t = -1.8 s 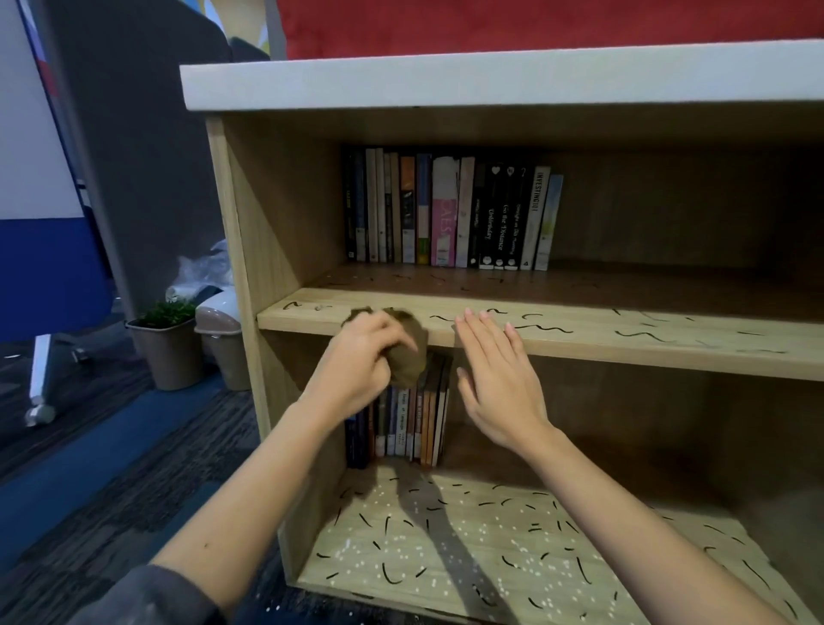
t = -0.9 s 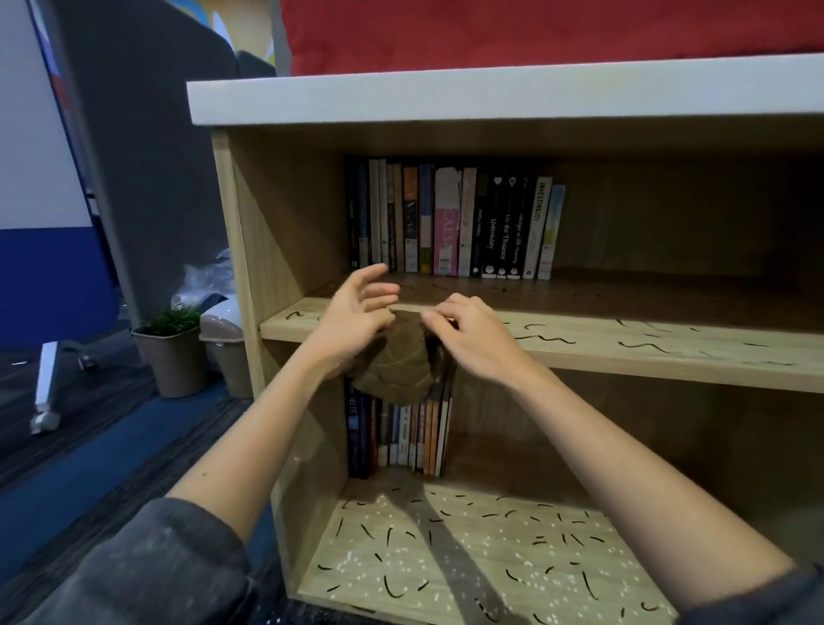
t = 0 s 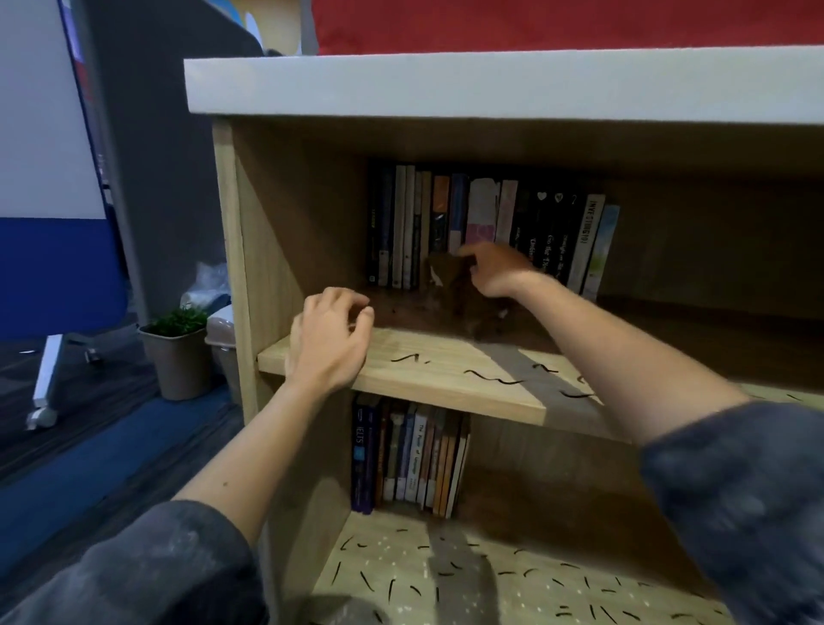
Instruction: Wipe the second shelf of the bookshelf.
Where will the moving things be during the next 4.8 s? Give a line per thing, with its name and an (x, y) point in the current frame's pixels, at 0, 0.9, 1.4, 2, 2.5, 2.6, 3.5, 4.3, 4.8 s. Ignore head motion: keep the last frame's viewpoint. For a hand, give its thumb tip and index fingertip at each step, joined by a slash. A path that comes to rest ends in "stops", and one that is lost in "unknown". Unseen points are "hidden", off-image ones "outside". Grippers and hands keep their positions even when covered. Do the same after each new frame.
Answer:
olive-brown cloth: (461, 290) (436, 362) (414, 489) (440, 389) (424, 309) (419, 296) (389, 336) (416, 381) (413, 390)
left hand: (368, 301)/(370, 296) (363, 305)/(368, 292) (372, 333)/(361, 304) (373, 342)/(361, 304) (330, 306)/(336, 284) (328, 300)/(333, 274) (316, 299)/(317, 259) (314, 390)/(315, 343) (314, 395)/(318, 346)
right hand: (476, 266)/(449, 250) (455, 338)/(415, 333) (458, 519)/(415, 474) (455, 436)/(421, 397) (441, 284)/(408, 267) (429, 274)/(403, 263) (388, 310)/(350, 331) (431, 419)/(411, 393) (428, 416)/(405, 388)

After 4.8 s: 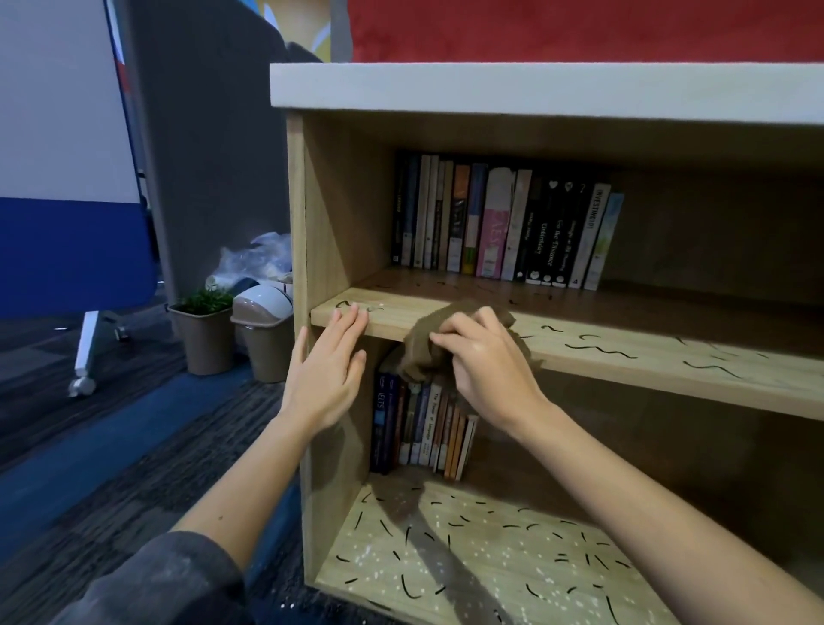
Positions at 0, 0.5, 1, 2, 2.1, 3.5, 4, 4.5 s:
olive-brown cloth: (444, 339) (404, 304) (450, 338) (446, 332) (423, 418) (440, 437) (530, 436) (580, 346)
left hand: (360, 343)/(363, 304) (345, 351)/(339, 298) (358, 344)/(344, 298) (355, 349)/(354, 301) (354, 349)/(353, 302) (367, 350)/(370, 302) (459, 355)/(467, 310) (469, 364)/(465, 319)
right hand: (456, 360)/(437, 337) (410, 279)/(381, 285) (458, 374)/(434, 350) (438, 381)/(419, 353) (439, 428)/(420, 406) (458, 419)/(426, 404) (535, 429)/(514, 407) (619, 373)/(594, 341)

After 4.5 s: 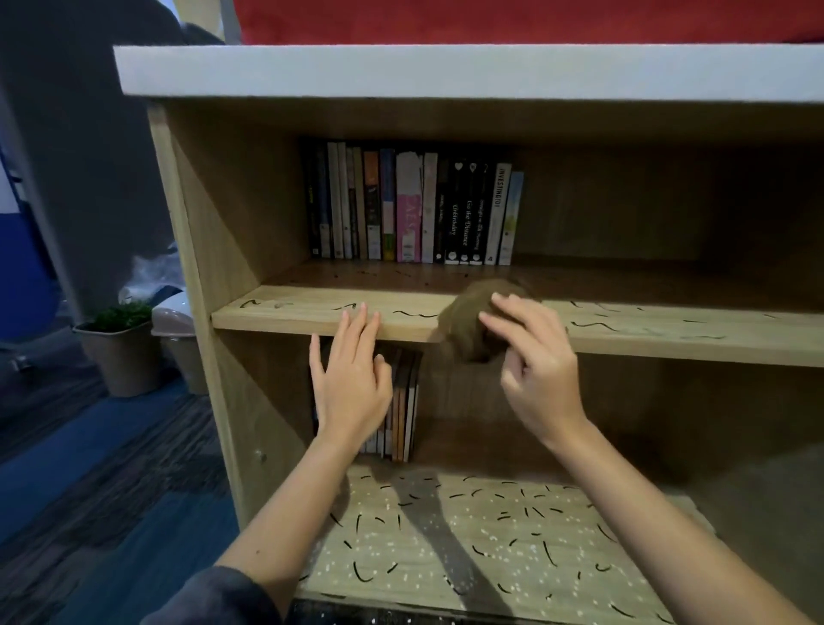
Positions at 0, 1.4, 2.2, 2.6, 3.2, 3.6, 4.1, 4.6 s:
olive-brown cloth: (476, 322) (558, 350) (543, 348) (477, 355) (271, 304) (294, 298) (370, 344) (473, 349)
left hand: (379, 352)/(373, 307) (485, 341)/(488, 311) (543, 347)/(541, 316) (477, 367)/(484, 348) (256, 314)/(259, 285) (274, 310)/(283, 282) (356, 351)/(376, 332) (459, 354)/(481, 332)
right hand: (511, 343)/(488, 316) (587, 369)/(566, 334) (608, 319)/(594, 295) (552, 329)/(533, 321) (416, 317)/(417, 308) (413, 313)/(414, 299) (442, 313)/(438, 278) (536, 377)/(549, 317)

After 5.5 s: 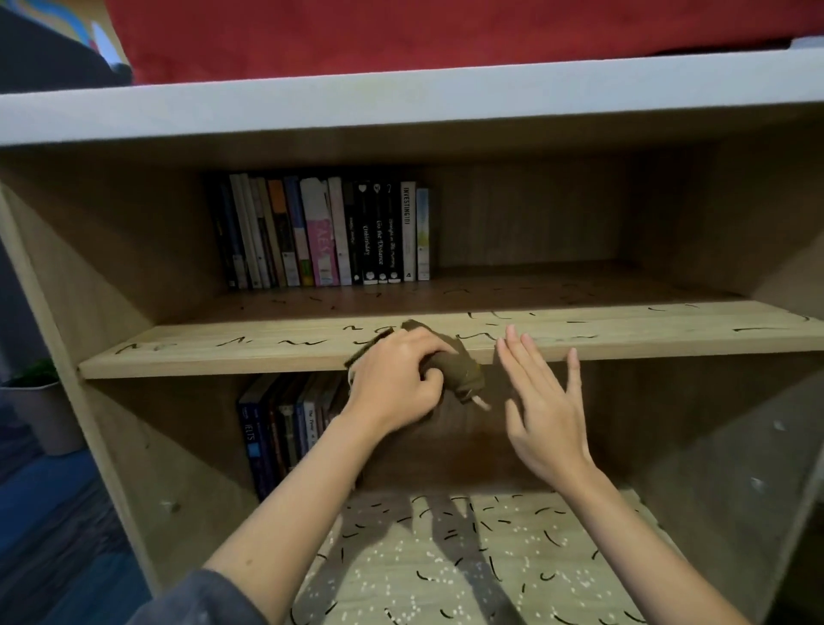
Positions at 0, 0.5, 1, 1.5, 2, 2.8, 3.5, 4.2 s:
olive-brown cloth: (444, 366) (458, 370) (413, 363) (363, 377) (412, 301) (385, 389) (519, 392) (581, 423)
left hand: (434, 367)/(458, 352) (459, 361)/(438, 284) (344, 338)/(357, 309) (312, 315)/(324, 312) (300, 303)/(306, 291) (355, 327)/(352, 294) (446, 353)/(444, 317) (539, 386)/(530, 331)
right hand: (510, 394)/(502, 333) (501, 353)/(486, 314) (423, 399)/(424, 346) (376, 358)/(346, 341) (410, 289)/(390, 287) (410, 383)/(385, 354) (546, 400)/(522, 366) (612, 427)/(586, 392)

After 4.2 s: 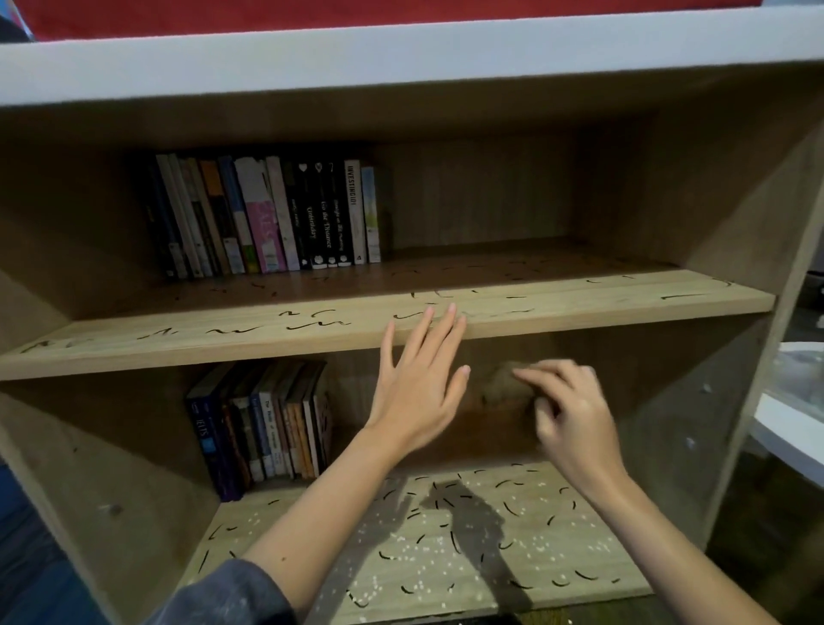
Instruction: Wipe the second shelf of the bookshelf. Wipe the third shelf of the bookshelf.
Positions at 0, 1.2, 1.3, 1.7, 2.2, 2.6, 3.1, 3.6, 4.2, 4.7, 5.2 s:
olive-brown cloth: (518, 397) (556, 388) (597, 351) (572, 331) (458, 454) (472, 523) (542, 608) (592, 561) (580, 537) (586, 516) (562, 511)
left hand: (470, 362)/(465, 308) (521, 358)/(521, 308) (518, 358)/(520, 308) (462, 366)/(461, 317) (386, 431)/(401, 407) (374, 567)/(377, 537) (464, 599)/(462, 559) (533, 606)/(519, 565) (555, 592)/(532, 546) (548, 597)/(524, 544) (538, 541)/(526, 494)
right hand: (547, 399)/(521, 366) (583, 389)/(562, 360) (617, 359)/(609, 325) (589, 346)/(588, 307) (459, 438)/(447, 412) (469, 499)/(460, 487) (539, 588)/(536, 592) (588, 555)/(579, 549) (585, 557)/(566, 528) (606, 521)/(581, 492) (584, 506)/(565, 479)

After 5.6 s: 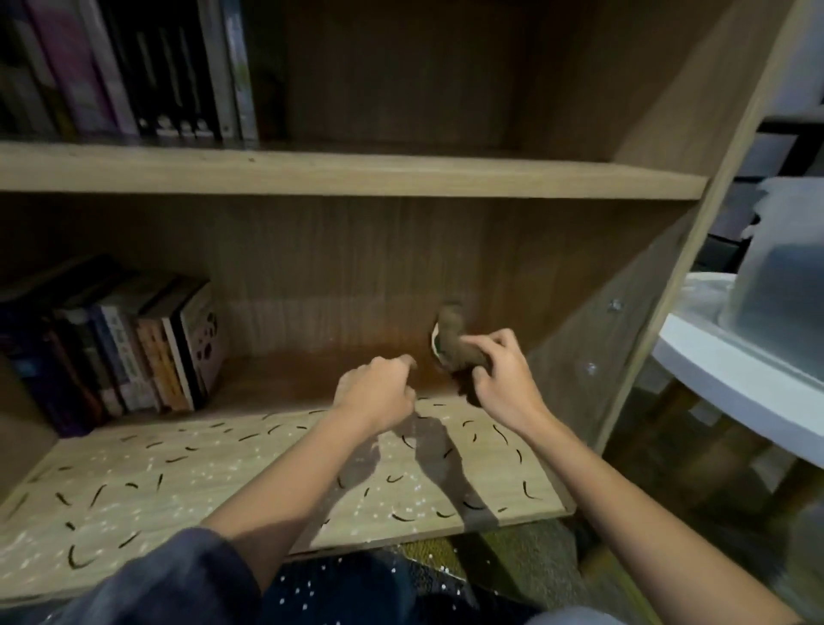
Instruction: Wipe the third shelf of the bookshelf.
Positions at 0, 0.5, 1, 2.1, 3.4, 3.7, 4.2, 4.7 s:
olive-brown cloth: (457, 348) (605, 37) (564, 113) (547, 153) (545, 149) (565, 146) (537, 145) (542, 155)
left hand: (409, 377)/(416, 352) (437, 92)/(441, 98) (476, 87)/(471, 94) (462, 130)/(485, 52) (493, 118)/(492, 104) (472, 137)/(481, 121) (483, 131)/(468, 117) (482, 115)/(470, 111)
right hand: (479, 365)/(455, 337) (607, 35)/outside (562, 93)/(558, 94) (563, 152)/(547, 169) (555, 136)/(543, 159) (561, 124)/(569, 157) (526, 136)/(518, 152) (524, 112)/(493, 134)

